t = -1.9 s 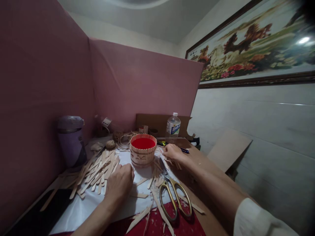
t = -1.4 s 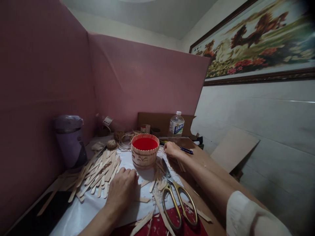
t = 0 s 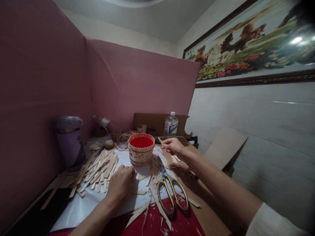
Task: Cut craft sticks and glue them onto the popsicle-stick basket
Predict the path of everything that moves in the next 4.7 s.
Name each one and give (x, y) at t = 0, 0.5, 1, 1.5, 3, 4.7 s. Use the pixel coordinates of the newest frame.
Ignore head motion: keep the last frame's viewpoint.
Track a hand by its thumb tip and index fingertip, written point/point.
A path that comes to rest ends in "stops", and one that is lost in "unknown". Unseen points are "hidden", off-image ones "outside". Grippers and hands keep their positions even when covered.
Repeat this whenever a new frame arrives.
gold-handled scissors: (168, 182) (168, 182) (168, 182) (168, 182) (168, 182) (157, 185)
small wooden craft stick piece: (160, 141) (144, 173) (142, 173) (143, 174) (148, 171) (142, 168)
left hand: (133, 172)/(133, 179) (143, 168)/(143, 175) (137, 161)/(137, 171) (136, 160)/(134, 171) (147, 174)/(146, 180) (143, 169)/(141, 176)
right hand: (162, 148)/(163, 148) (150, 173)/(149, 177) (147, 174)/(148, 178) (151, 177)/(151, 181) (153, 164)/(155, 170) (156, 187)/(153, 191)

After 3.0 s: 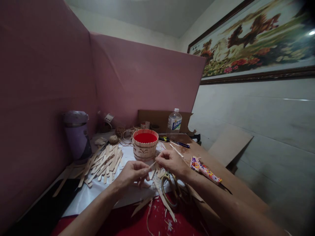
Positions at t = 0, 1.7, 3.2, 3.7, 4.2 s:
gold-handled scissors: (170, 184) (161, 178) (171, 175) (168, 178) (163, 182)
small wooden craft stick piece: (152, 165) (146, 162) stops
left hand: (151, 167)/(150, 174) (147, 163)/(145, 170) stops
right hand: (157, 159)/(159, 164) (160, 180)/(158, 184) (168, 174)/(165, 183) unknown

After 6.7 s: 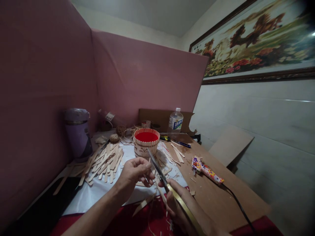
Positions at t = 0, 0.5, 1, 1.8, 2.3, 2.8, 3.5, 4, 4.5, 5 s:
gold-handled scissors: (167, 186) (165, 187) (166, 185) (164, 185) (165, 185) (164, 186) (171, 179) (170, 185) (168, 186) (167, 187)
right hand: (167, 188)/(157, 187) (163, 192)/(155, 186) (165, 189)/(155, 185) (162, 190)/(154, 186) (167, 188)/(155, 188) (161, 190)/(155, 189) (166, 187)/(161, 183) (167, 192)/(160, 188) (165, 192)/(158, 189) (160, 196)/(158, 190)

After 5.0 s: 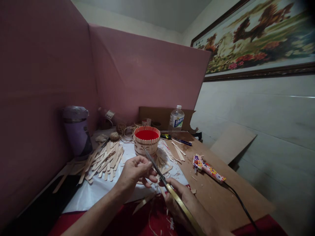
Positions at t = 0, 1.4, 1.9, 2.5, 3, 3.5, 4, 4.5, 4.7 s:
gold-handled scissors: (167, 186) (165, 184) (164, 184) (162, 184) (166, 179) (174, 162) (167, 165) (172, 170) (172, 170)
small wooden craft stick piece: (150, 163) (148, 161) (148, 160) (147, 159) (143, 155) (148, 157) (148, 158) (145, 157) (143, 153)
left hand: (153, 161)/(149, 166) (151, 160)/(149, 166) (151, 159)/(149, 167) (150, 159)/(148, 167) (146, 156)/(145, 163) (149, 157)/(147, 159) (150, 160)/(149, 162) (146, 157)/(144, 160) (144, 153)/(142, 156)
right hand: (160, 195)/(158, 188) (167, 188)/(155, 188) (163, 189)/(154, 187) (156, 194)/(153, 190) (159, 188)/(158, 186) (178, 167)/(177, 165) (166, 157)/(167, 156) (155, 142)/(153, 142) (158, 136)/(158, 138)

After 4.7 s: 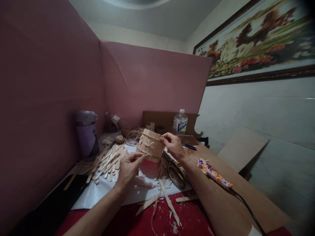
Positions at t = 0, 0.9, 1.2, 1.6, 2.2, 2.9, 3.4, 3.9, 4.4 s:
left hand: (147, 155)/(146, 157) (146, 153)/(144, 159) (149, 155)/(144, 160) (150, 155)/(144, 162) (149, 156)/(144, 163) (149, 155)/(144, 161) (149, 155)/(143, 161) (149, 155)/(142, 162) (145, 153)/(139, 160)

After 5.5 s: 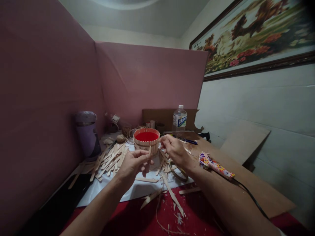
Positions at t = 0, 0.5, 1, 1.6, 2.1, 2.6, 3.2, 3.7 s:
gold-handled scissors: (177, 169) (177, 159) (175, 178) (166, 180) (169, 182) stops
small wooden craft stick piece: (150, 150) (150, 151) (152, 152) (151, 153) (154, 157) (154, 158) stops
left hand: (153, 154)/(153, 157) (153, 155)/(152, 158) (153, 156)/(152, 161) (154, 154)/(152, 163) (156, 158)/(154, 168) (157, 158)/(155, 169) (158, 158)/(157, 169) (159, 159)/(158, 170)
right hand: (163, 137)/(161, 144) (176, 162)/(178, 155) (177, 177)/(174, 185) (167, 191)/(157, 185) (173, 188)/(162, 187) (169, 191)/(164, 196) (170, 186)/(159, 191) (165, 194)/(158, 189)

